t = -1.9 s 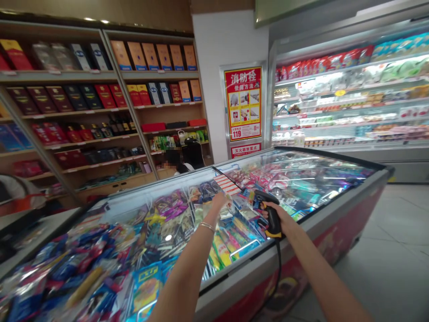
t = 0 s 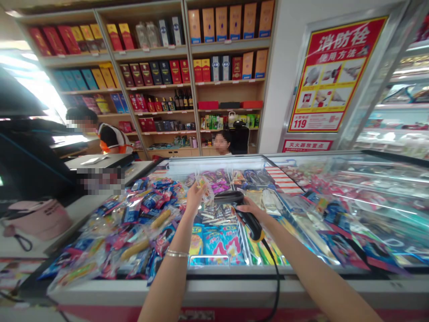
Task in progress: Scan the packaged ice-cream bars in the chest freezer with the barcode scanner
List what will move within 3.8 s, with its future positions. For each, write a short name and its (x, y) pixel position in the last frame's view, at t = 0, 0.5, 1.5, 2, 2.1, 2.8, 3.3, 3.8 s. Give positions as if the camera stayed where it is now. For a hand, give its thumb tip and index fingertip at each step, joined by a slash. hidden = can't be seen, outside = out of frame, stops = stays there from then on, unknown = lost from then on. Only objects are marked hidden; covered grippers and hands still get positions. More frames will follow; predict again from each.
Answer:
black and yellow barcode scanner: (243, 211) (243, 210) (223, 212) (214, 219) (213, 220) (280, 234) (408, 246) (407, 242)
yellow ice-cream bar in clear wrapper: (204, 188) (202, 186) (143, 178) (136, 195) (135, 194) hidden hidden hidden
left hand: (206, 184)/(205, 183) (204, 183)/(203, 183) (146, 179)/(137, 169) (133, 197)/(138, 192) (134, 199)/(137, 191) (198, 202)/(198, 193) (279, 197)/(279, 192) (321, 201)/(305, 198)
right hand: (237, 206)/(231, 200) (238, 206)/(231, 199) (221, 203)/(217, 205) (207, 215)/(208, 215) (208, 214)/(207, 214) (275, 228)/(273, 226) (388, 230)/(392, 235) (393, 228)/(394, 232)

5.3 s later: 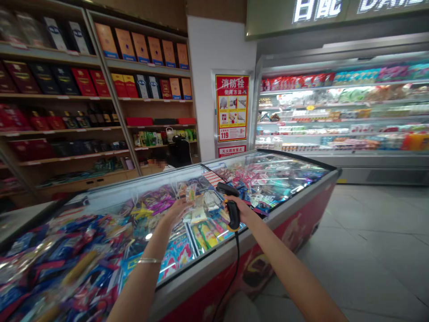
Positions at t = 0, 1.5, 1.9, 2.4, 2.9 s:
black and yellow barcode scanner: (231, 202) (186, 208) (185, 212) (185, 211) (187, 206)
yellow ice-cream bar in clear wrapper: (188, 194) (147, 203) (145, 204) stops
left hand: (195, 203)/(194, 202) (158, 204)/(153, 203) (155, 203)/(151, 203) (157, 204)/(154, 204) (156, 206)/(145, 198)
right hand: (225, 198)/(226, 201) (181, 208)/(178, 204) (180, 212)/(178, 207) (180, 211)/(177, 207) (183, 198)/(180, 204)

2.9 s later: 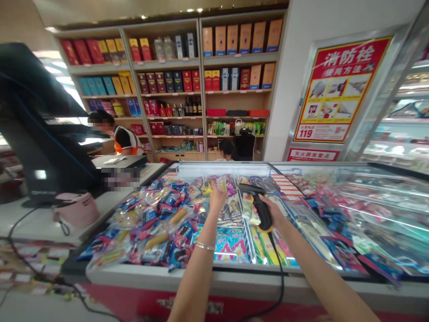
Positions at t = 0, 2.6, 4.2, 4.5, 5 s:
black and yellow barcode scanner: (259, 204) (216, 208) stops
yellow ice-cream bar in clear wrapper: (217, 186) (166, 185) hidden (164, 185) (163, 184)
left hand: (226, 190)/(218, 180) (164, 182)/(164, 186) unknown
right hand: (256, 194)/(251, 198) (209, 202)/(211, 203) stops

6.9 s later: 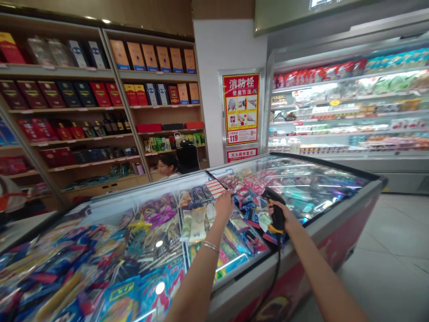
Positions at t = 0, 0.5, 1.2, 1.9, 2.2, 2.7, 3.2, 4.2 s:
black and yellow barcode scanner: (276, 208) (274, 211) (273, 209) (201, 218) (178, 222) (175, 227) stops
blue and pink wrapped ice-cream bar: (236, 199) (238, 199) (233, 202) (154, 221) (151, 220) (145, 221) stops
left hand: (232, 198)/(231, 190) (236, 205)/(234, 197) (234, 206)/(230, 197) (152, 226)/(152, 213) (142, 229)/(143, 215) (138, 231)/(141, 216) (135, 231)/(140, 216) (137, 231)/(143, 214)
right hand: (268, 200)/(271, 200) (266, 204)/(267, 203) (265, 204)/(267, 203) (194, 212)/(194, 213) (175, 216)/(173, 218) (170, 223)/(173, 216) stops

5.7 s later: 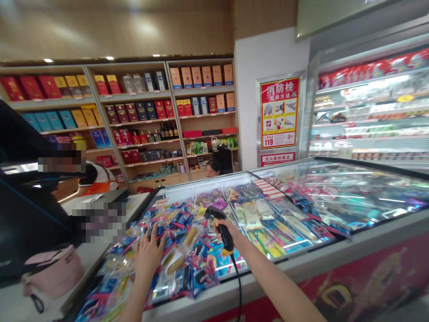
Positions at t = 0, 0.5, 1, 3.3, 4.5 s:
black and yellow barcode scanner: (222, 226) (221, 228) (282, 210) (301, 203) (259, 209)
blue and pink wrapped ice-cream bar: hidden hidden (314, 205) (242, 197) hidden
left hand: (163, 237)/(153, 225) (163, 233)/(153, 225) (225, 210)/(219, 202) (234, 200)/(234, 196) unknown
right hand: (216, 222)/(215, 227) (215, 223)/(215, 227) (273, 204)/(273, 207) (293, 197)/(294, 199) (259, 203)/(254, 209)

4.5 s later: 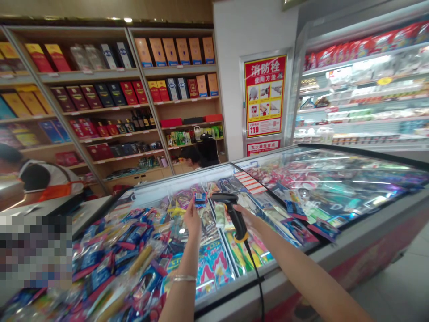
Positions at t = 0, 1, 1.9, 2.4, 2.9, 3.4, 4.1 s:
black and yellow barcode scanner: (233, 213) (211, 221) (182, 243) (180, 249) (239, 223) (329, 211) (339, 214)
blue and pink wrapped ice-cream bar: hidden (139, 203) (94, 250) (99, 251) hidden hidden hidden
right hand: (233, 206)/(228, 212) (212, 218)/(206, 214) (173, 239)/(175, 241) (169, 243)/(172, 246) (229, 219)/(232, 219) (317, 204)/(319, 207) (327, 206)/(329, 208)

